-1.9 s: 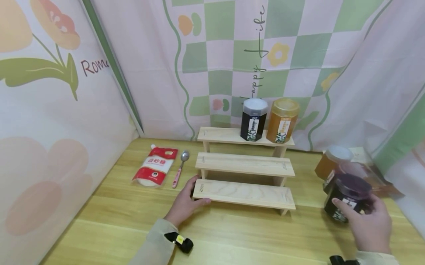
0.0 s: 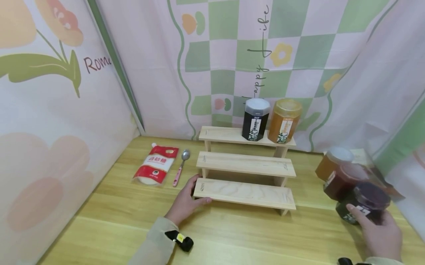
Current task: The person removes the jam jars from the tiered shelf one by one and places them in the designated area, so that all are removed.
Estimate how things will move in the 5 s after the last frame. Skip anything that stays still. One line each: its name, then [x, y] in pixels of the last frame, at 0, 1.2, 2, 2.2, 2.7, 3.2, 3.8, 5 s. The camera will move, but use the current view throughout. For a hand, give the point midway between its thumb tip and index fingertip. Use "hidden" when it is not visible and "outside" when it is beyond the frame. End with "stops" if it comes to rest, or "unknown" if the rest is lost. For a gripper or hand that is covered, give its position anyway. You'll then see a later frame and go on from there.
dark purple jam jar: [363, 204] [374, 195] stops
yellow jam jar with golden lid: [285, 121] [285, 121] [285, 121] [285, 121] [285, 121] [285, 121] [285, 122] [299, 122]
right hand: [368, 204] [401, 198] [365, 162] [350, 156] [330, 144] [310, 132] [292, 125] [304, 126]

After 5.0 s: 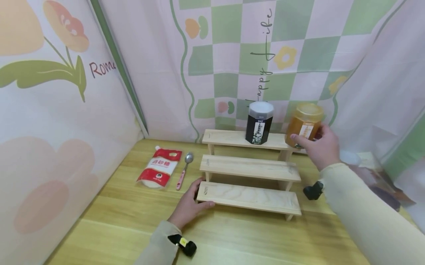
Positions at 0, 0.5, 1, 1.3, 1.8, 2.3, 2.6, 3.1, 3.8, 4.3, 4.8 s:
yellow jam jar with golden lid: [304, 125] [316, 126] [322, 128] [321, 133] [317, 139] [315, 147] [315, 152] [314, 157] [312, 161] stops
right hand: [309, 129] [319, 130] [325, 131] [326, 136] [321, 143] [322, 150] [323, 154] [321, 159] [318, 163] [317, 164] [318, 166]

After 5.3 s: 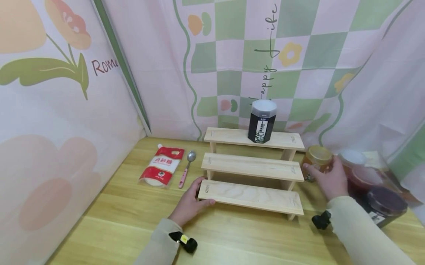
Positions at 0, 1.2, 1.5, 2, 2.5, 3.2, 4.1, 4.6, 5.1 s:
black jam jar with white lid: [262, 122] [262, 122] [262, 122] [262, 122] [263, 122] [264, 123] [273, 129] [276, 135] [279, 142]
right hand: [325, 157] [300, 135] [289, 130] [276, 124] [269, 124] [271, 125] [280, 130] [281, 136] [286, 142]

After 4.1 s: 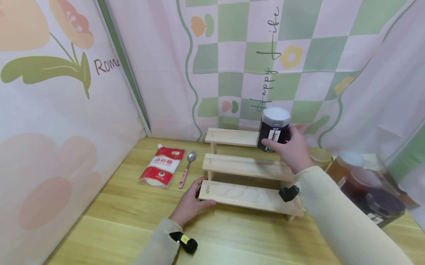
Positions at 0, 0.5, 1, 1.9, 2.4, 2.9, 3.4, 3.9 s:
black jam jar with white lid: [274, 130] [276, 136] [280, 143] [302, 159] [312, 163] [322, 167] [332, 171] [327, 180]
right hand: [280, 131] [282, 137] [286, 144] [306, 161] [318, 164] [329, 167] [338, 170] [336, 177]

